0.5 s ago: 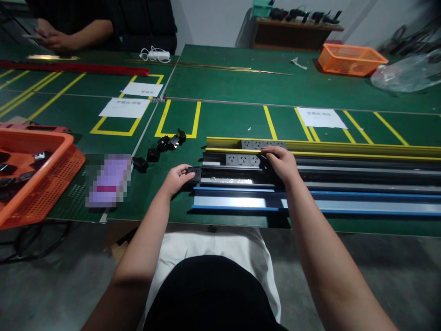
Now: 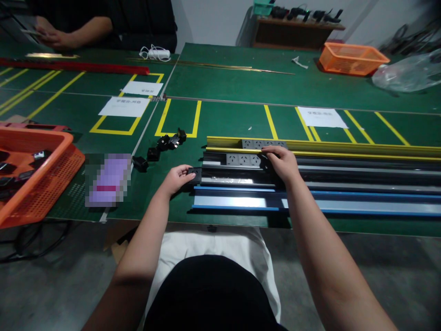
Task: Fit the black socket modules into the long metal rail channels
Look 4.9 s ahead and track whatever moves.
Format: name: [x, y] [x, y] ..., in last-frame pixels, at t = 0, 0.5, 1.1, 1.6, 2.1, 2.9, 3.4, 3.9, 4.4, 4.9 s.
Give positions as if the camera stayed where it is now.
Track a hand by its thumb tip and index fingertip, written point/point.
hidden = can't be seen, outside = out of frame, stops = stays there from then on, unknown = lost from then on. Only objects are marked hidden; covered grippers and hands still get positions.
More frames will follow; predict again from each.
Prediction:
black socket module: [195, 175] [197, 175] [200, 175] [206, 175] [216, 175] [247, 176] [259, 176] [264, 177] stops
left hand: [197, 175]/[195, 171] [198, 175]/[197, 169] [192, 171]/[191, 171] [198, 173]/[199, 173] [208, 176]/[209, 176] [240, 183]/[243, 184] [253, 184]/[255, 185] [260, 184]/[262, 186] [195, 139]/[192, 128] [192, 140]/[190, 128]

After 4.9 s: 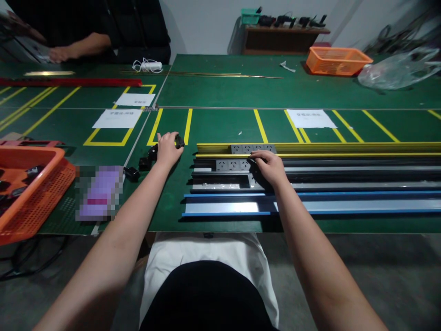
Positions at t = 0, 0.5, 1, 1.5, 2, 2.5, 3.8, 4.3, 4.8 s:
black socket module: [178, 141] [178, 169] [179, 173] [178, 175] [181, 174] [186, 179] [190, 181] [190, 181] [207, 181]
left hand: [182, 148]/[180, 136] [191, 173]/[177, 157] [188, 177]/[177, 162] [184, 175]/[175, 173] [179, 173]/[178, 168] [183, 177]/[182, 177] [183, 174]/[184, 178] [181, 176]/[183, 180] [193, 183]/[200, 184]

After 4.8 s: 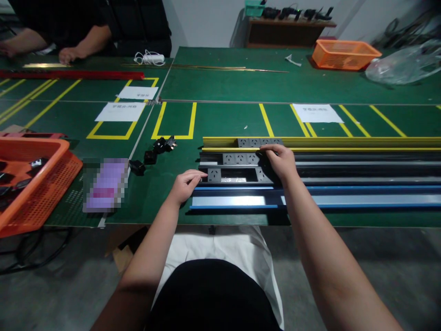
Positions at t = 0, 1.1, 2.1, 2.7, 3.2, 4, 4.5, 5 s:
black socket module: [214, 175] [243, 175] [251, 175] stops
black socket module: [137, 167] [137, 167] [137, 167] [138, 168] [139, 166] [153, 165] [189, 171] [191, 173]
left hand: [201, 176]/[207, 177] [234, 185]/[238, 180] [226, 191]/[242, 176] [151, 170]/[138, 163] [147, 163]/[143, 159] [162, 164]/[149, 157] [194, 171]/[188, 167] [192, 172]/[188, 168]

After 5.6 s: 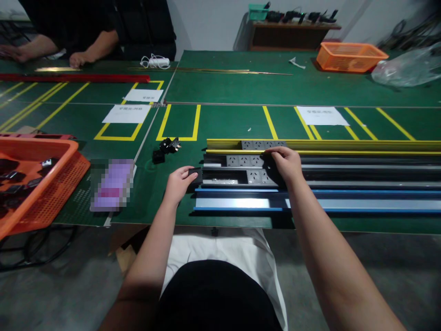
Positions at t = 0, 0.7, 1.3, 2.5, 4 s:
black socket module: [196, 175] [196, 177] [202, 176] [229, 177] [241, 176]
left hand: [199, 174]/[195, 169] [198, 173]/[196, 169] [202, 174]/[197, 169] [223, 180]/[226, 180] [168, 160]/[158, 149]

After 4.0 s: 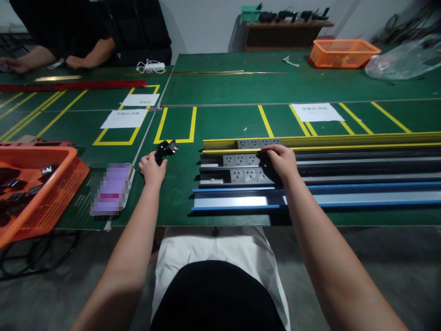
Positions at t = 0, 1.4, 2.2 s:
black socket module: [158, 158] [185, 199] [192, 199]
left hand: [165, 162]/[156, 152] [189, 196]/[187, 193] [192, 197]/[188, 193]

